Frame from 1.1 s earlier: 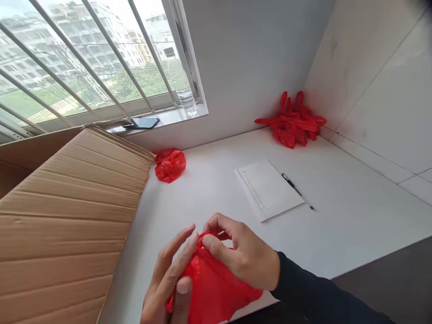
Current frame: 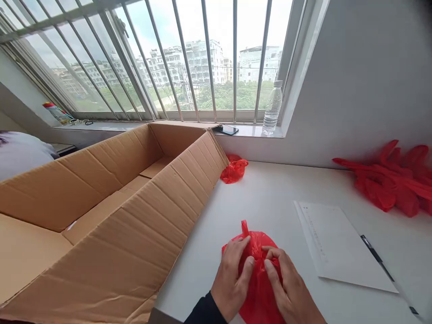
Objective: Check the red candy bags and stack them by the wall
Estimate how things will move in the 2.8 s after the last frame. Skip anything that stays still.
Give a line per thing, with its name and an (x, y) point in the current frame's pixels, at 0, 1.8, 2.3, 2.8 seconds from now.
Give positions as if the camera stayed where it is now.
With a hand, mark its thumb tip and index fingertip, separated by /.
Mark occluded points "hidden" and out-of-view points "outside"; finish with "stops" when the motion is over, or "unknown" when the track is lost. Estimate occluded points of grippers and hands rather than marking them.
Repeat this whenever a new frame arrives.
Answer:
red plastic candy bag: (257, 274) (257, 160) (256, 160) (261, 156)
left hand: (250, 259)/(253, 240) (256, 164)/(253, 159) (252, 168)/(247, 159) (258, 173)/(256, 165)

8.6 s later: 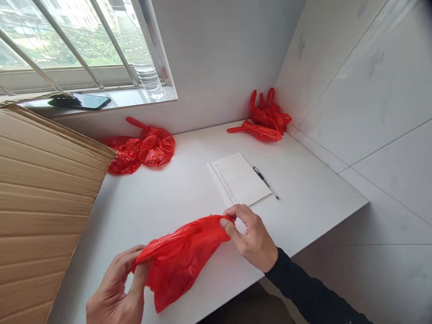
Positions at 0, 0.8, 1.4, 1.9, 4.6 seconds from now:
red plastic candy bag: (181, 258) (185, 271) (166, 285) (154, 298) (145, 311)
left hand: (151, 257)/(152, 251) (148, 285)/(153, 274) (120, 297)/(105, 284) (122, 298)/(123, 276) outside/(92, 293)
right hand: (223, 224)/(224, 227) (211, 243)/(214, 234) (212, 279)/(211, 234) (189, 308)/outside (202, 270)/(180, 250)

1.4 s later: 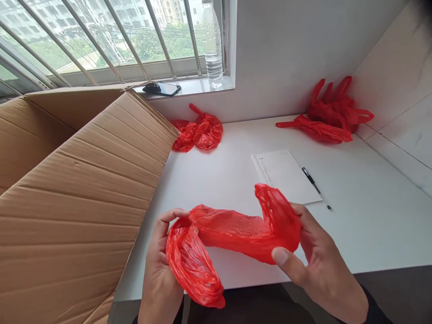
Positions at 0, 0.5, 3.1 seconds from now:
red plastic candy bag: (231, 234) (220, 241) (220, 244)
left hand: (200, 229)/(186, 218) (198, 231)/(193, 218) (196, 254)/(181, 220)
right hand: (270, 243)/(270, 207) (248, 257)/(234, 265) (265, 233)/(249, 210)

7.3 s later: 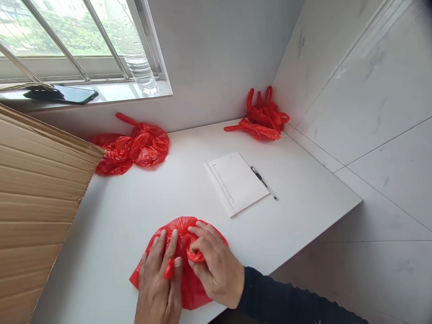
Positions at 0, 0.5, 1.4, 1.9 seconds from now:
red plastic candy bag: (181, 259) (182, 272) (181, 267) (189, 204)
right hand: (192, 261)/(191, 256) (216, 244)/(215, 255) (199, 254)/(186, 236) (238, 230)/(229, 223)

